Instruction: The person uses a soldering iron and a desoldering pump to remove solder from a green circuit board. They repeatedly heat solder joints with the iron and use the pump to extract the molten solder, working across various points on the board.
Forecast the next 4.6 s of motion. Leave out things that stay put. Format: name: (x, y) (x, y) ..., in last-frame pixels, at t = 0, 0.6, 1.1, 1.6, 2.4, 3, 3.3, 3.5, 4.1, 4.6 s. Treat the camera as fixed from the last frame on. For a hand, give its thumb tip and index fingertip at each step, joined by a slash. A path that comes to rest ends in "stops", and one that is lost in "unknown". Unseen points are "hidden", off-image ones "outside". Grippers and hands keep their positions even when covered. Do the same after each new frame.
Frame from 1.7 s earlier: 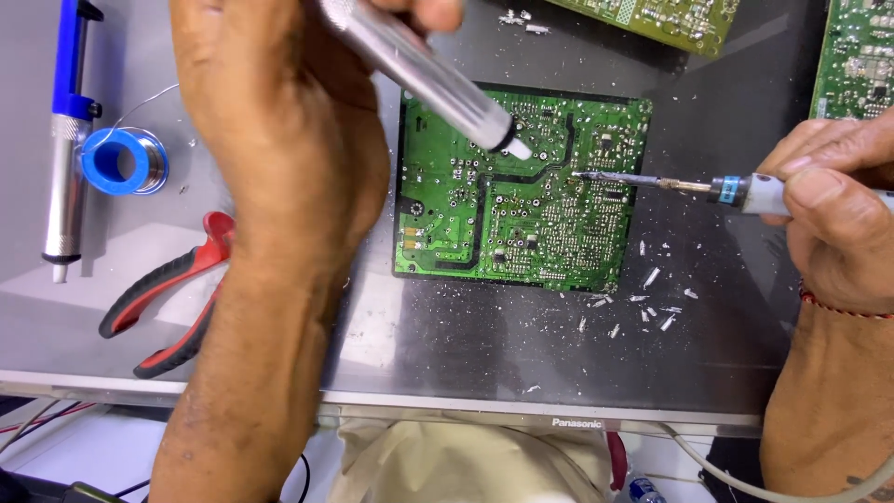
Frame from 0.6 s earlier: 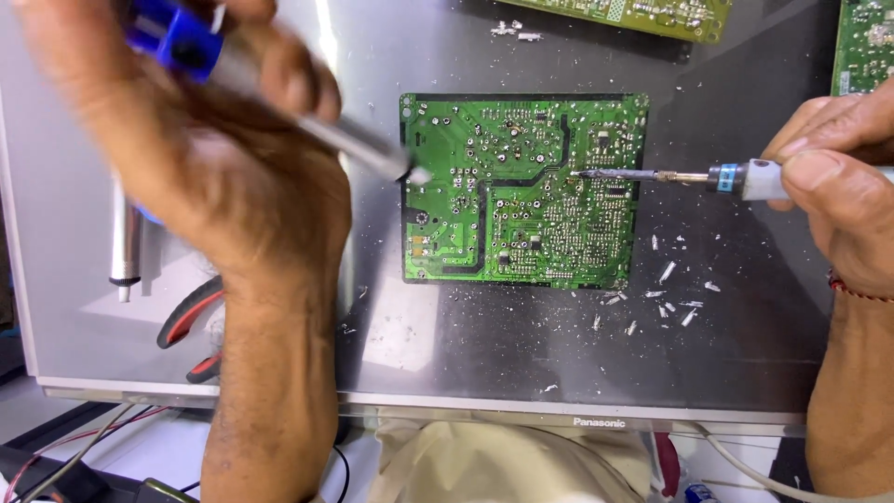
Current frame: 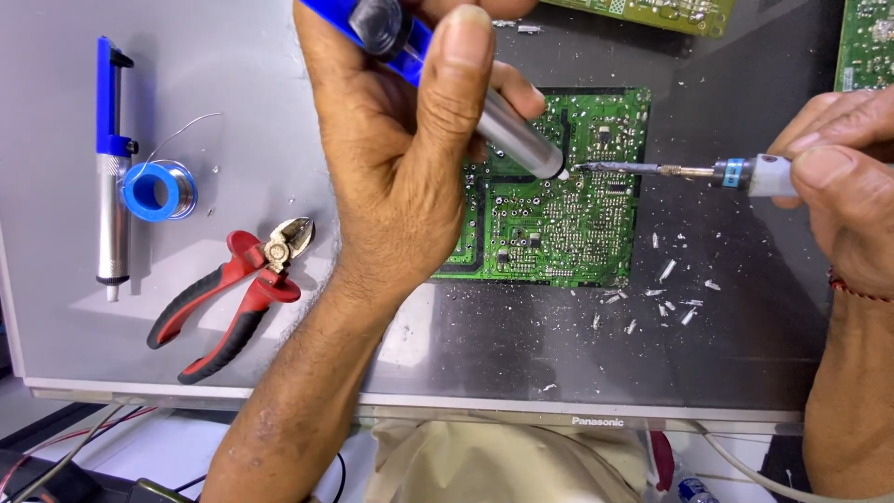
blue and silver desoldering pump: (439, 75) (454, 76) (463, 81) (477, 81) (435, 75) (440, 75) (410, 63) (421, 70) (420, 75) (418, 82)
gray-handled soldering iron: (768, 176) (766, 176) (764, 177) (782, 175) (804, 175) (803, 174) (787, 176) (782, 171) (769, 171) (770, 176)
left hand: (462, 28)/outside (497, 42)/(439, 8) (507, 48)/outside (519, 64)/(473, 33) (452, 23)/(416, 10) (458, 29)/(414, 4) (414, 8)/outside (438, 26)/(394, 6) (442, 35)/(397, 3) (444, 37)/(399, 16)
right hand: (805, 151)/(800, 144) (800, 154)/(798, 146) (799, 155)/(796, 144) (819, 150)/(813, 142) (839, 153)/(834, 143) (842, 155)/(838, 143) (831, 154)/(830, 143) (820, 152)/(819, 142) (811, 152)/(816, 142) (809, 162)/(811, 151)

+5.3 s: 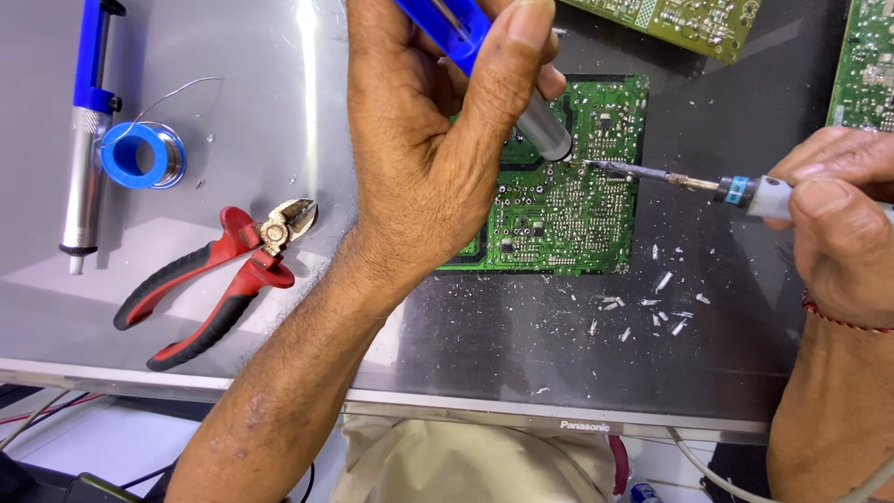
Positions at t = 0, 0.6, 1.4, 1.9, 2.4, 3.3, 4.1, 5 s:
blue and silver desoldering pump: (489, 61) (489, 61) (490, 59) (490, 59) (490, 59) (488, 60) (493, 98) (471, 106)
gray-handled soldering iron: (770, 197) (786, 194) (781, 188) (767, 198) (764, 195) (778, 204) (730, 232) (733, 221)
left hand: (528, 21)/outside (529, 18)/outside (529, 18)/outside (530, 16)/outside (530, 16)/outside (531, 19)/outside (557, 58)/(522, 38) (517, 59)/(519, 82)
right hand: (811, 189)/(810, 176) (826, 184)/(828, 172) (821, 179)/(825, 169) (805, 186)/(809, 176) (804, 184)/(807, 173) (819, 192)/(823, 180) (763, 221)/(775, 204) (768, 209)/(763, 198)

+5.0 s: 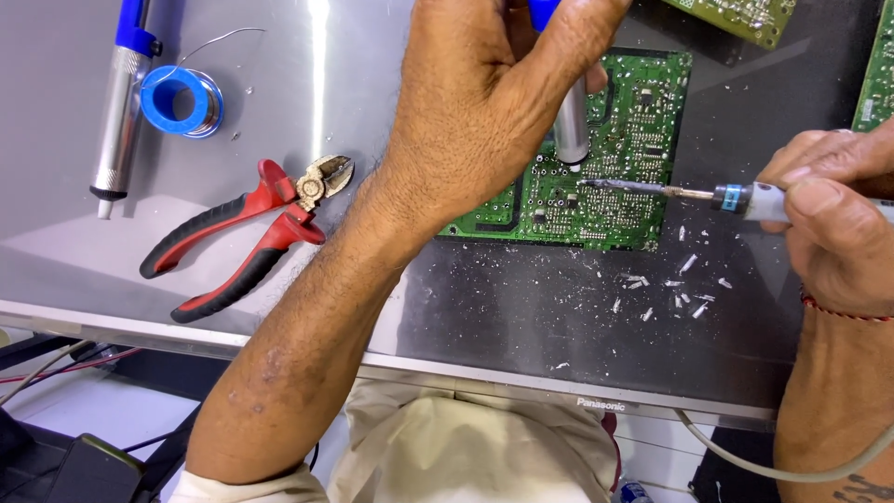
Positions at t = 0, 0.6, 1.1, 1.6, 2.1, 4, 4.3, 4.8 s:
blue and silver desoldering pump: (555, 35) (552, 19) (471, 51) (453, 106) outside hidden (512, 30) (526, 39)
gray-handled soldering iron: (765, 201) (762, 207) (753, 205) (747, 204) (753, 204) (783, 208) (768, 213) (766, 214)
left hand: outside/(604, 15) outside/(592, 2) outside outside/(483, 81) outside unknown
right hand: (803, 189)/(797, 179) (799, 195)/(791, 183) (783, 193)/(799, 179) (770, 189)/(766, 197) (781, 188)/(785, 178) (818, 195)/(809, 181) (805, 201)/(791, 187) (804, 205)/(789, 190)

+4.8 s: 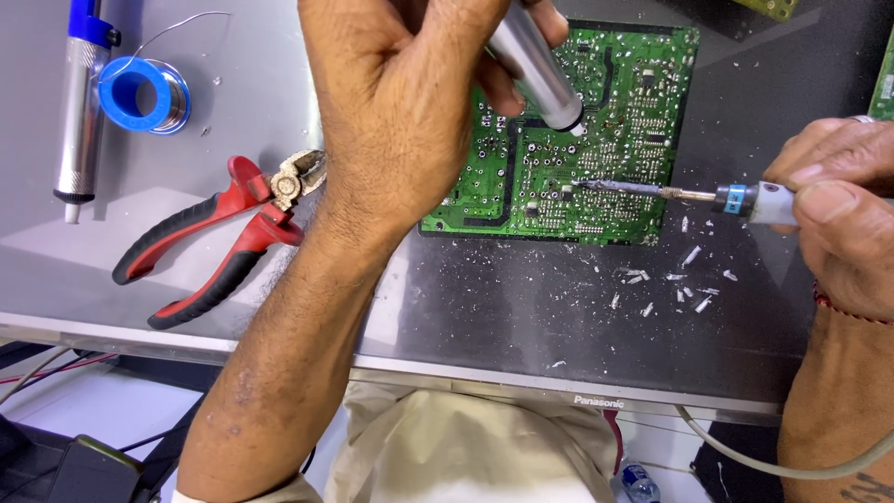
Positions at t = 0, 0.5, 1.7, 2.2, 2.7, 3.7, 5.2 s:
blue and silver desoldering pump: (500, 20) (525, 35) hidden (345, 1) (471, 18) (533, 58) (378, 2)
gray-handled soldering iron: (773, 203) (772, 202) (769, 197) (771, 199) (767, 206) (773, 204) (857, 150)
left hand: outside/(536, 16) outside/(577, 20) unknown
right hand: (814, 192)/(798, 177) (814, 191)/(799, 178) (803, 181)/(803, 169) (804, 188)/(813, 170) (802, 198)/(821, 178) (809, 193)/(809, 173) outside

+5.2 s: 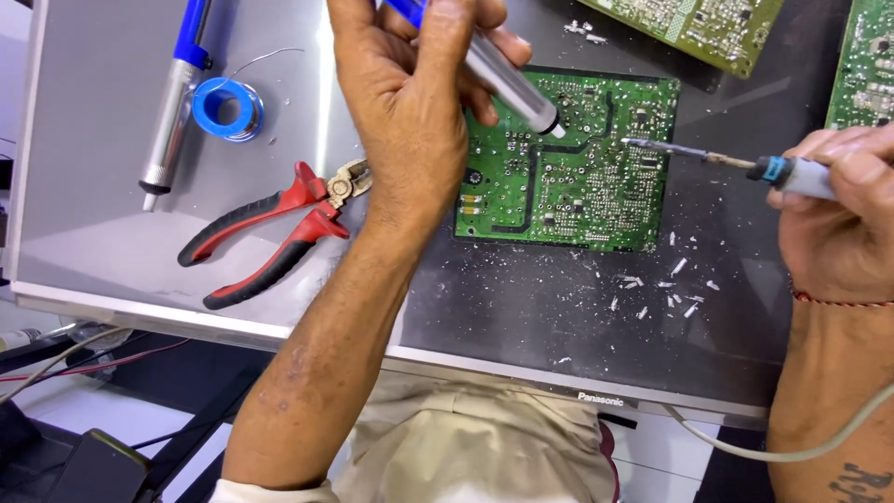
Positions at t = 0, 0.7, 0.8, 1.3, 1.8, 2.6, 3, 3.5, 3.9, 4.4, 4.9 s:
blue and silver desoldering pump: (454, 42) (463, 43) (465, 38) (467, 39) (466, 37) (408, 15) (443, 21) (427, 19) (433, 18) (450, 3) (351, 23)
gray-handled soldering iron: (806, 177) (819, 172) (821, 169) (833, 151) (824, 155) (806, 188) (716, 199) (703, 208) (707, 218) (685, 233) (666, 242)
right hand: (841, 160)/(834, 163) (862, 156)/(849, 161) (871, 153)/(845, 158) (889, 142)/(863, 124) (888, 142)/(855, 140) (851, 174)/(824, 176) (755, 192)/(751, 179) (744, 204)/(737, 185) (745, 214)/(742, 193) (721, 230)/(717, 210) (699, 243)/(685, 220)

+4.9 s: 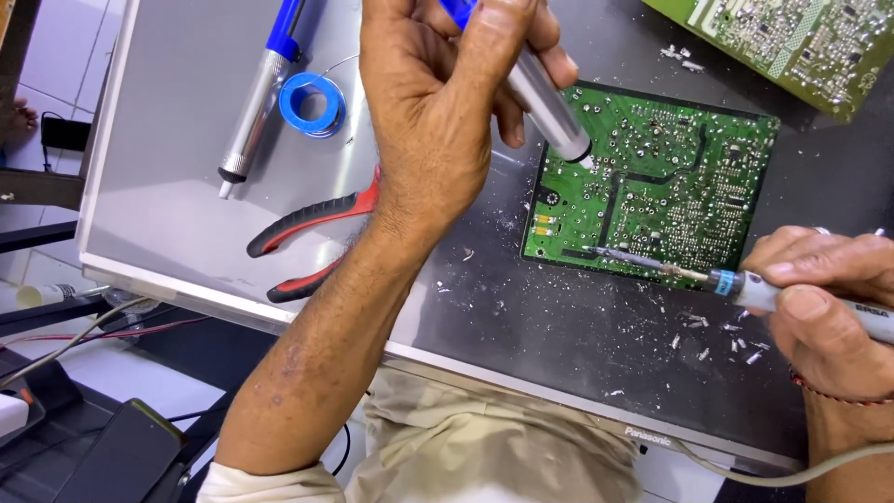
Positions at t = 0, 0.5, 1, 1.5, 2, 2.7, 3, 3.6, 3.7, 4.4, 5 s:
blue and silver desoldering pump: (500, 47) (525, 65) (528, 75) (535, 86) (534, 87) (533, 90) (533, 90) (532, 91) (533, 91) (531, 96) (493, 115)
gray-handled soldering iron: (754, 291) (733, 295) (732, 295) (720, 312) (718, 312) (718, 301) (719, 303) (721, 302) (720, 302) (716, 298) (733, 288)
left hand: outside (557, 25)/outside (561, 32)/(531, 11) (570, 43)/(544, 26) (579, 49)/(550, 25) (578, 57)/(548, 19) (579, 57)/(550, 19) (577, 56)/(548, 26) (577, 53)/(546, 34) (578, 60)/(550, 39) (550, 55)/(529, 56)
right hand: (795, 298)/(780, 271) (764, 297)/(759, 274) (764, 299)/(754, 274) (740, 314)/(748, 298) (738, 315)/(747, 299) (740, 305)/(750, 289) (740, 307)/(747, 293) (743, 308)/(753, 292) (743, 309)/(753, 292) (734, 301)/(750, 287) (755, 293)/(765, 273)

